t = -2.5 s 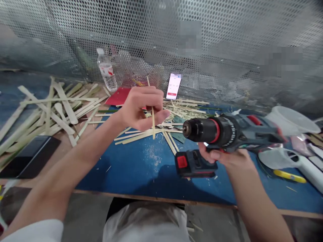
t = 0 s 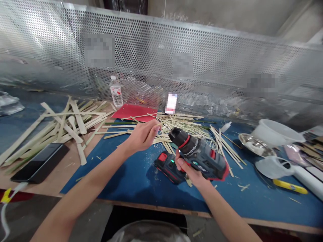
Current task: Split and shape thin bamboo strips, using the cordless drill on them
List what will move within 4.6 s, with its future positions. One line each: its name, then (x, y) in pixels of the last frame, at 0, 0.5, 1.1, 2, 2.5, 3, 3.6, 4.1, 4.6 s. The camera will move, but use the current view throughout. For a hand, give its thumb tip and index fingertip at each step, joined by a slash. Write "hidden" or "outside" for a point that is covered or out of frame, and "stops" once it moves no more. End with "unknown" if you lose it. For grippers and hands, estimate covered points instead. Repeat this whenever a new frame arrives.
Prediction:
black and red cordless drill: (194, 159) (191, 156) (181, 149) (176, 142) stops
thin bamboo strip: (158, 127) (159, 123) (153, 117) (155, 113) stops
left hand: (158, 128)/(160, 132) (158, 126)/(162, 128) (154, 121)/(153, 121) (157, 115)/(153, 118) (157, 115)/(153, 119) (154, 110)/(151, 115) stops
right hand: (175, 158)/(175, 162) (172, 159)/(174, 165) (168, 153)/(170, 151) (163, 143)/(165, 144) stops

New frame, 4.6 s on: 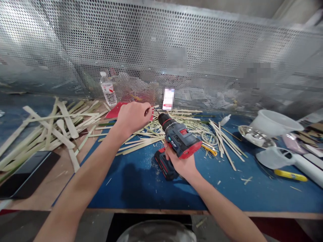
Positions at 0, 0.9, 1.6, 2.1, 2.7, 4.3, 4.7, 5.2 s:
black and red cordless drill: (177, 141) (177, 141) (177, 141) (177, 141) (177, 142) (222, 137) (221, 140) (222, 141)
thin bamboo strip: (152, 108) (152, 108) (154, 113) (153, 111) (148, 107) (151, 142) (153, 142) (155, 144)
left hand: (151, 109)/(147, 113) (151, 109)/(147, 114) (155, 115)/(152, 119) (153, 113)/(149, 118) (146, 108)/(143, 112) (158, 147)/(160, 144) (157, 144)/(157, 145) (160, 146)/(163, 141)
right hand: (163, 144)/(165, 144) (165, 144)/(167, 142) (164, 142)/(164, 142) (165, 143)/(167, 148) (164, 144)/(165, 145) (211, 139)/(208, 139) (213, 155)/(218, 151) (169, 151)/(168, 143)

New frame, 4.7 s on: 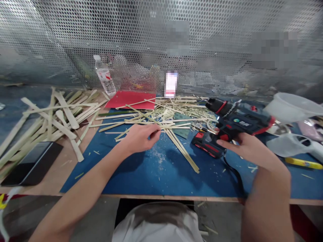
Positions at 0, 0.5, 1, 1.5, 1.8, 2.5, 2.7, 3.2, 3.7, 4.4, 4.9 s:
thin bamboo strip: (154, 131) (156, 133) (148, 156) (163, 163) (162, 164) (159, 164) (151, 153) (152, 148) (157, 144) (151, 140) (156, 133)
thin bamboo strip: (183, 149) (183, 149) (183, 149) (183, 149) (183, 149) (185, 148) (190, 149) (186, 154) (173, 153) (179, 141) (172, 141)
left hand: (159, 133)/(159, 134) (162, 135)/(165, 130) (170, 138)/(172, 142) (175, 146)/(174, 152) (173, 145)/(172, 151) (169, 140)/(168, 145) (160, 125)/(160, 131) (158, 127)/(159, 131) (158, 124)/(162, 122) (158, 124)/(165, 120) (163, 130)/(164, 127)
right hand: (220, 143)/(225, 139) (171, 140)/(170, 131) (178, 127)/(171, 128) (183, 127)/(172, 131) (174, 135)/(178, 137) (178, 136)/(180, 136) (177, 138)/(174, 135) (174, 141)/(170, 142) (167, 145)/(168, 132) (177, 134)/(169, 135) (174, 134)/(171, 133)

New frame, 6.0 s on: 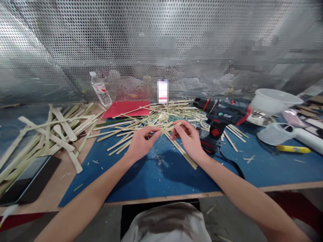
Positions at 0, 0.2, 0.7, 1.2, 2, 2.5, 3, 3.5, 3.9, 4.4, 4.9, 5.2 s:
thin bamboo strip: (159, 132) (161, 133) (161, 133) (162, 132) (164, 129) (166, 127) (160, 128) (160, 124) (161, 125) (163, 122) (158, 117) (157, 132)
thin bamboo strip: (163, 131) (163, 132) (163, 131) (164, 130) (166, 129) (167, 127) (160, 128) (161, 123) (162, 124) (163, 122) (159, 117) (158, 132)
left hand: (161, 133)/(162, 131) (162, 134)/(164, 131) (161, 135)/(165, 130) (158, 135)/(164, 129) (158, 136)/(167, 130) (164, 133)/(169, 125) (163, 134)/(166, 132) (164, 134)/(167, 134) (162, 133)/(167, 129) (162, 131)/(166, 135) (151, 128)/(152, 137) (146, 134)/(147, 139)
right hand: (175, 126)/(173, 126) (174, 126)/(169, 126) (175, 128)/(171, 124) (177, 126)/(172, 125) (179, 127)/(175, 124) (177, 127)/(180, 114) (159, 112)/(158, 104) (159, 114)/(160, 98) (162, 111)/(163, 97) (162, 110)/(166, 95) (174, 106)/(173, 102) (175, 135)/(173, 132)

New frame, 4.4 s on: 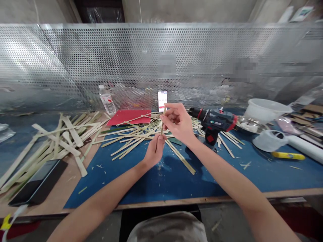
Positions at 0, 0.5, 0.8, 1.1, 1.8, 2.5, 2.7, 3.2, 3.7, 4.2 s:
thin bamboo strip: (162, 129) (158, 124) (157, 138) (161, 140) (164, 144) (164, 146) (165, 148) (159, 149) (147, 161) (145, 161)
thin bamboo strip: (163, 128) (159, 124) (158, 138) (162, 140) (165, 144) (164, 146) (166, 148) (160, 149) (148, 162) (146, 161)
left hand: (161, 136)/(166, 141) (152, 134)/(152, 142) (147, 140)/(148, 144) (158, 143)/(161, 138) (161, 147)/(164, 143) (162, 148)/(164, 146) (163, 150)/(166, 149) (149, 151)/(150, 151) (124, 166)/(126, 165) (122, 163)/(124, 162)
right hand: (161, 118)/(164, 106) (171, 115)/(170, 112) (173, 140)/(172, 138) (174, 141)/(174, 139) (171, 147)/(171, 144) (171, 150)/(166, 145) (172, 152)/(166, 147) (176, 152)/(171, 151) (173, 161)/(169, 161) (172, 162)/(168, 162)

